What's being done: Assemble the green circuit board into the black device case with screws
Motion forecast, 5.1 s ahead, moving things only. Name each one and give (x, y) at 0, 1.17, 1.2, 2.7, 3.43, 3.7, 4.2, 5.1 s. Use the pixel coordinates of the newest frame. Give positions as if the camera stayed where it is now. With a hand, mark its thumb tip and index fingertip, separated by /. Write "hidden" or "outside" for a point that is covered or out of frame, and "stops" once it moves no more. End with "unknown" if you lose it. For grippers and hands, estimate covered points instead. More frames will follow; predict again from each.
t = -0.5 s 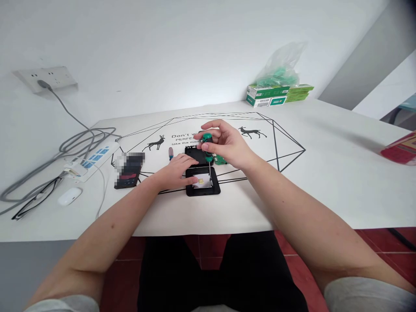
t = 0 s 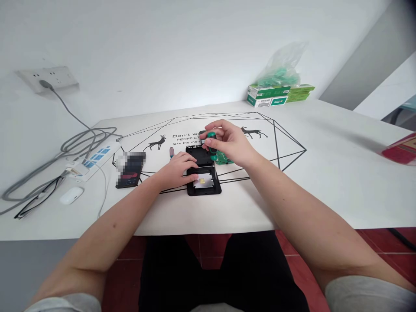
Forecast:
green and black screwdriver: (213, 149) (206, 145) (206, 144) (244, 148) stops
green circuit board: (222, 159) (222, 159) (222, 159) (222, 159) (222, 159) (222, 159) (221, 155) (196, 151)
silver metal plate with yellow pad: (203, 181) (203, 181) (203, 181) (200, 181) (225, 169) (226, 174) stops
left hand: (198, 176)/(198, 172) (197, 172)/(196, 174) (197, 171)/(194, 175) (195, 177)/(195, 167) (190, 169)/(194, 167) (188, 168)/(193, 168) (184, 162)/(188, 161) (187, 164)/(188, 161)
right hand: (204, 142)/(207, 130) (207, 131)/(217, 125) (206, 131)/(217, 126) (201, 188)/(202, 183) (234, 177)/(229, 173) (226, 168)/(222, 165) (231, 165)/(229, 166) (204, 153)/(204, 154)

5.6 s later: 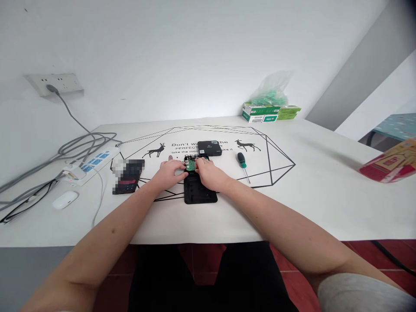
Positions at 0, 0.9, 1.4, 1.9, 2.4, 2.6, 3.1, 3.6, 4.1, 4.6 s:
green and black screwdriver: (243, 163) (243, 163) (243, 163) (243, 163) (243, 163) (243, 163) (243, 163) (243, 163) (244, 165) (216, 150)
silver metal plate with yellow pad: (223, 184) (223, 184) (223, 184) (222, 183) (218, 175) (204, 180) (199, 189) stops
left hand: (186, 174)/(186, 172) (186, 171)/(186, 170) (186, 171)/(188, 172) (190, 199)/(187, 187) (191, 200)/(188, 188) (191, 198)/(189, 185) (191, 199)/(191, 188) (191, 198)/(191, 187) (172, 165)/(174, 164) (176, 168)/(177, 167)
right hand: (199, 169)/(195, 171) (201, 172)/(208, 170) (204, 172)/(209, 171) (226, 195)/(227, 181) (223, 183)/(221, 174) (208, 190)/(207, 182) (202, 200)/(204, 190) (199, 203)/(202, 192) (228, 156)/(236, 153) (217, 139)/(223, 145)

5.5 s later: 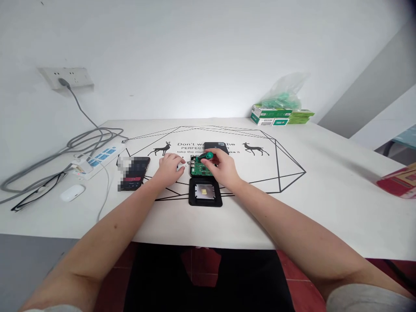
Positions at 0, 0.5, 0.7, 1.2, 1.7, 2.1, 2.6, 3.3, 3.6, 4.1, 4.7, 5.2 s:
green and black screwdriver: (207, 158) (216, 150) (217, 149) (215, 149) (218, 149) (217, 150) (210, 156) (206, 160) (204, 161) (204, 163) stops
left hand: (182, 168)/(184, 165) (185, 165)/(187, 159) (190, 160)/(190, 157) (191, 160)/(191, 163) (189, 158)/(191, 164) (194, 164)/(193, 171) (202, 181)/(197, 187) (197, 184)/(198, 190) (194, 184)/(197, 189) stops
right hand: (202, 160)/(204, 154) (217, 143)/(221, 146) (220, 142)/(224, 145) (219, 142)/(223, 146) (223, 140)/(225, 143) (222, 142)/(224, 136) (208, 160)/(203, 142) (203, 159)/(195, 142) (203, 159)/(196, 142) (201, 161)/(195, 144) (192, 164)/(192, 148) (197, 162)/(194, 148)

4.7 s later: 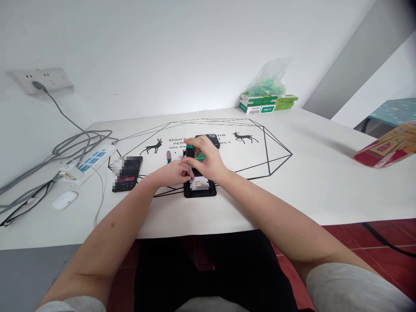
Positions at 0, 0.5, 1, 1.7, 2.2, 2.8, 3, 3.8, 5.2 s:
green and black screwdriver: (190, 153) (190, 154) (191, 154) (192, 152) (198, 148) (211, 139) (211, 138) (184, 155) (188, 155)
left hand: (187, 178)/(192, 182) (187, 178)/(190, 182) (187, 179)/(190, 181) (189, 177)/(188, 178) (190, 175)/(189, 177) (193, 159)/(188, 162) (194, 160)/(189, 163) (194, 180)/(193, 184) (190, 179)/(192, 182)
right hand: (183, 158)/(181, 142) (188, 155)/(183, 142) (189, 155)/(184, 141) (190, 153)/(188, 139) (197, 149)/(198, 130) (216, 135)/(229, 115) (217, 137)/(229, 115) (183, 156)/(175, 147) (194, 153)/(182, 143)

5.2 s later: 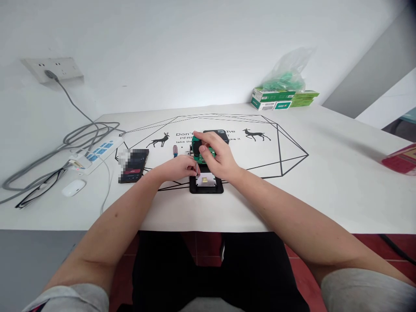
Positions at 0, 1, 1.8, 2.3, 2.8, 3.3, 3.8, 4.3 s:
left hand: (196, 174)/(198, 178) (177, 152)/(180, 152) (182, 154)/(183, 146) (180, 155)/(185, 153) (178, 155)/(185, 153) (178, 153)/(184, 154) (180, 152)/(186, 154) (194, 155)/(195, 153)
right hand: (203, 147)/(190, 135) (204, 144)/(192, 134) (198, 144)/(203, 136) (205, 142)/(193, 135) (198, 144)/(203, 135) (204, 143)/(194, 137) stops

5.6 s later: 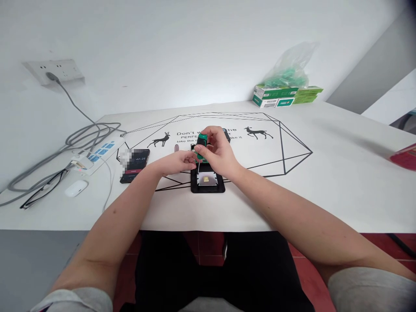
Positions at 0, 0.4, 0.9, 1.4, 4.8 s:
green and black screwdriver: (202, 147) (213, 134) (213, 134) (202, 150) (200, 155)
left hand: (197, 169)/(198, 166) (198, 170)/(202, 164) (198, 169)/(201, 169) (195, 183)/(202, 183) (190, 154)/(194, 153)
right hand: (194, 148)/(200, 136) (211, 133)/(222, 114) (211, 132)/(221, 116) (197, 151)/(202, 134) (191, 157)/(191, 144)

